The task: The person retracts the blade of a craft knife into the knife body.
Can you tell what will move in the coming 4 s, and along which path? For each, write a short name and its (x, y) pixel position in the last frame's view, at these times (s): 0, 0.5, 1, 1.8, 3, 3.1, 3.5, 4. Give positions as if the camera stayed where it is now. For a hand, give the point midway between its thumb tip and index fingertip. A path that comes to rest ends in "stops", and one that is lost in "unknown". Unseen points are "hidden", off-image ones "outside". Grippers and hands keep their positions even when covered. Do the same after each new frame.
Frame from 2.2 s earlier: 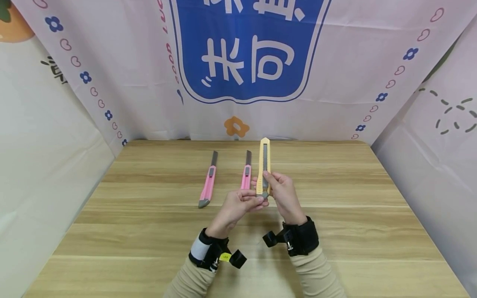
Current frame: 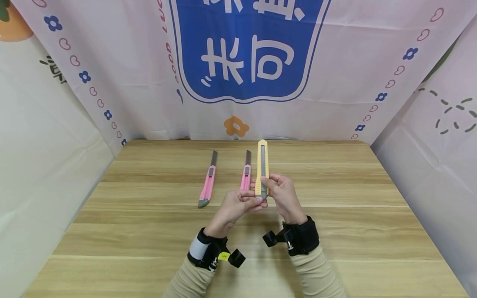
yellow craft knife: (262, 170) (264, 168) (261, 168) (268, 175) (279, 180) stops
right hand: (254, 177) (252, 173) (252, 176) (261, 180) (273, 188) stops

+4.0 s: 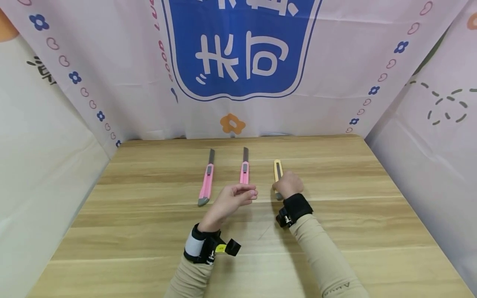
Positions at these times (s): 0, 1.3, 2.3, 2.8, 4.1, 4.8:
pink craft knife: (244, 173) (244, 173) (244, 173) (244, 173) (247, 168) (255, 156)
left hand: (249, 190) (241, 184) (231, 176) stops
right hand: (271, 188) (265, 182) (235, 188) (235, 188) (241, 186) (247, 173)

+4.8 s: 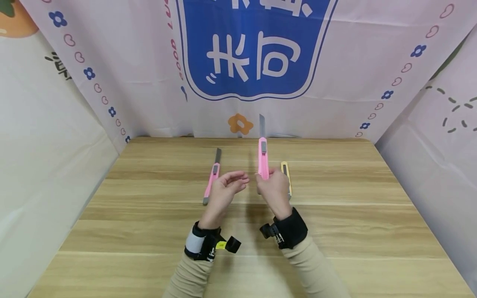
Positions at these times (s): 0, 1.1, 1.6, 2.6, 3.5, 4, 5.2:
pink craft knife: (263, 157) (263, 156) (261, 156) (268, 167) (275, 176) stops
left hand: (238, 176) (253, 185) (253, 185) (257, 200) (262, 211) (262, 211) (261, 207)
right hand: (254, 174) (254, 176) (254, 175) (261, 165) (265, 166) stops

